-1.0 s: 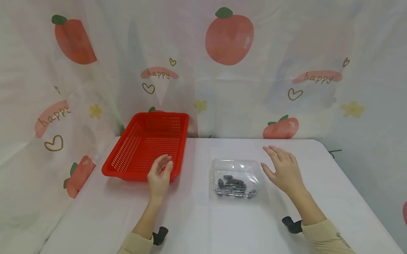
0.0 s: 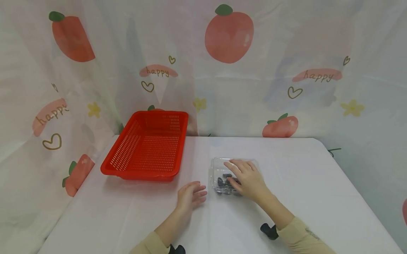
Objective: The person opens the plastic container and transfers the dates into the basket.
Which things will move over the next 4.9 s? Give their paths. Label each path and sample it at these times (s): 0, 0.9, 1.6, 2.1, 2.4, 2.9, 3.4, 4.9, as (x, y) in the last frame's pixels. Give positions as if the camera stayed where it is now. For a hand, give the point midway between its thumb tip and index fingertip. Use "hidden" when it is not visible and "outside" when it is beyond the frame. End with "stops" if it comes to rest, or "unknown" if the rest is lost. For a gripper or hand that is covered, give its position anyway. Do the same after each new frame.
clear plastic clamshell container: (236, 177) (237, 176) (236, 176) (237, 176) (237, 176) (238, 175) (239, 175) (235, 168)
left hand: (206, 182) (219, 188) stops
right hand: (233, 169) (221, 183) (221, 185) (221, 185) (222, 184) (222, 185) (220, 178) (230, 141)

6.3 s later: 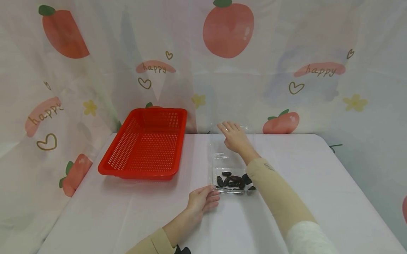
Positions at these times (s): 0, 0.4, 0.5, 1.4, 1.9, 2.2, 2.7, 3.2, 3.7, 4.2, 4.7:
left hand: (221, 187) (221, 186) (221, 186) (221, 187) (221, 187) (221, 186) (221, 187) (221, 186) (218, 176) (227, 168) (233, 169)
right hand: (229, 131) (229, 136) (229, 136) (248, 134) (269, 154) (270, 165) (266, 172) stops

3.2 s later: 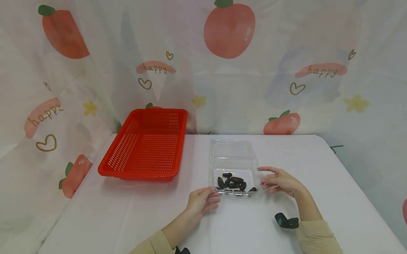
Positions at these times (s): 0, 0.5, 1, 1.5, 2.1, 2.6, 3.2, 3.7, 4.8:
dark brown date: (227, 175) (227, 175) (227, 175) (227, 175) (229, 175) (229, 176) (231, 173) (232, 166) (193, 148)
left hand: (222, 188) (218, 177) (228, 169) (233, 170) (235, 173) (234, 173) (235, 171) (236, 166) (199, 150)

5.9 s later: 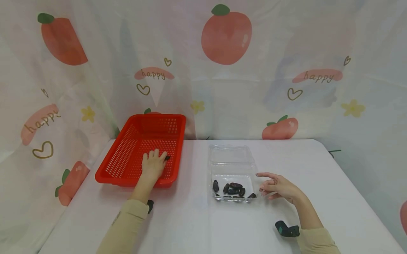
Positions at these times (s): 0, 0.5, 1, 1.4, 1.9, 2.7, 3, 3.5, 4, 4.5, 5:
dark brown date: (167, 158) (165, 162) (164, 166) (164, 168) (162, 172) stops
dark brown date: (236, 186) (236, 186) (236, 186) (236, 186) (236, 186) (236, 186) (236, 186) (237, 186) (236, 185) (237, 181) (230, 170)
left hand: (174, 159) (174, 161) (175, 158) (183, 151) (209, 160) (238, 177) (241, 181) (242, 184) (242, 183) (241, 179) (234, 170)

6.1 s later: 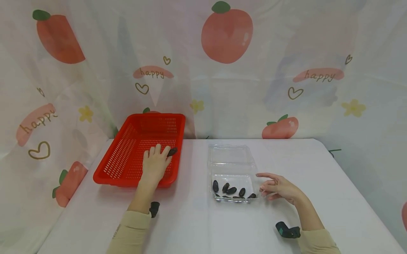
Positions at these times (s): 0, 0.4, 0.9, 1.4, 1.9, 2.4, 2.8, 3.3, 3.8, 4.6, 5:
dark brown date: (172, 152) (161, 153) (155, 158) (153, 161) (160, 166) stops
left hand: (178, 154) (167, 156) (162, 158) (161, 160) (167, 156) (189, 150) (212, 161) (233, 177) (245, 183) (250, 190) (247, 190)

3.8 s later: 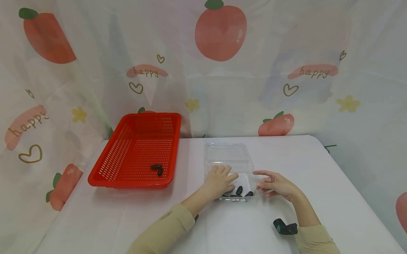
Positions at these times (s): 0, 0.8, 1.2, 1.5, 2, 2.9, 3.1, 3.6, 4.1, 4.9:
dark brown date: (239, 190) (239, 190) (238, 191) (239, 191) (239, 190) (224, 164) (215, 159) (186, 150) (161, 150) (146, 157)
left hand: (242, 181) (247, 187) (245, 188) (244, 188) (245, 188) (227, 165) (219, 159) (190, 152) (167, 151) (153, 158)

